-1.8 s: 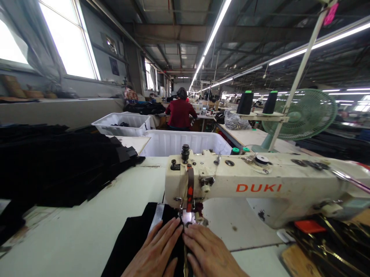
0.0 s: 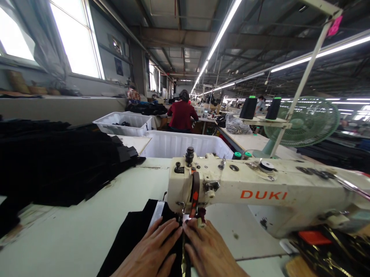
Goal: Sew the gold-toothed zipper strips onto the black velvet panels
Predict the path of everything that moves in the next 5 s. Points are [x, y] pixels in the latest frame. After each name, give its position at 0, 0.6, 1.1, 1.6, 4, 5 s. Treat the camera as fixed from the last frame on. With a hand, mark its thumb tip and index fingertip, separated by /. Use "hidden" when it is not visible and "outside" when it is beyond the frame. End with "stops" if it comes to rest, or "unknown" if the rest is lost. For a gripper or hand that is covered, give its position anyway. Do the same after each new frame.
black velvet panel with white label: [142, 239] [138, 252] outside outside [141, 240] [137, 253]
gold-toothed zipper strip: [184, 258] outside outside outside [185, 255] outside
left hand: [168, 252]/[187, 230] [174, 276]/[186, 242] outside outside outside outside
right hand: [186, 244]/[182, 225] [198, 252]/[184, 233] outside outside [193, 232]/[185, 230] [194, 222]/[188, 215]

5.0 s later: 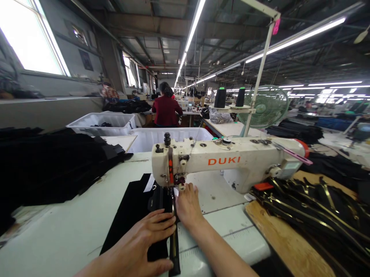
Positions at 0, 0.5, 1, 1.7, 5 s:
black velvet panel with white label: [134, 215] [136, 215] [135, 199] [139, 191] [209, 211]
gold-toothed zipper strip: [174, 229] [173, 223] [172, 210] [171, 201] [175, 223]
left hand: [171, 264]/[181, 228] [170, 261]/[181, 227] [164, 218]/[180, 210] [169, 230]/[175, 199] [167, 240]/[175, 218]
right hand: [180, 193]/[176, 190] [182, 191]/[177, 186] [182, 206]/[172, 197] [183, 206]/[170, 202] [177, 225]/[173, 218]

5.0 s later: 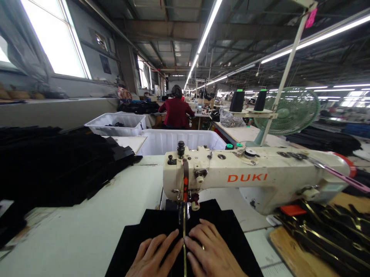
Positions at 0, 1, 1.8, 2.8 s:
black velvet panel with white label: [225, 239] [221, 230] [219, 220] [224, 275]
gold-toothed zipper strip: [185, 248] [184, 243] [183, 234] [186, 251]
plain black velvet panel: [142, 240] [140, 236] [142, 226] outside
left hand: [174, 268]/[184, 241] [179, 258]/[185, 232] [177, 244]/[184, 216] [177, 246]/[183, 221]
right hand: [187, 251]/[182, 241] [189, 250]/[183, 238] [187, 226]/[177, 216] [187, 234]/[179, 221]

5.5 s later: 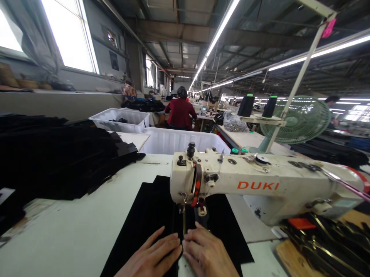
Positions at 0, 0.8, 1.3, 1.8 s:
black velvet panel with white label: [221, 227] [219, 212] [216, 206] [227, 210]
plain black velvet panel: [145, 227] [154, 205] [154, 204] [154, 202]
left hand: [169, 265]/[184, 249] [165, 236]/[186, 221] unknown
right hand: [184, 247]/[181, 249] [190, 221]/[185, 205] [186, 212]/[185, 208] [188, 224]/[189, 211]

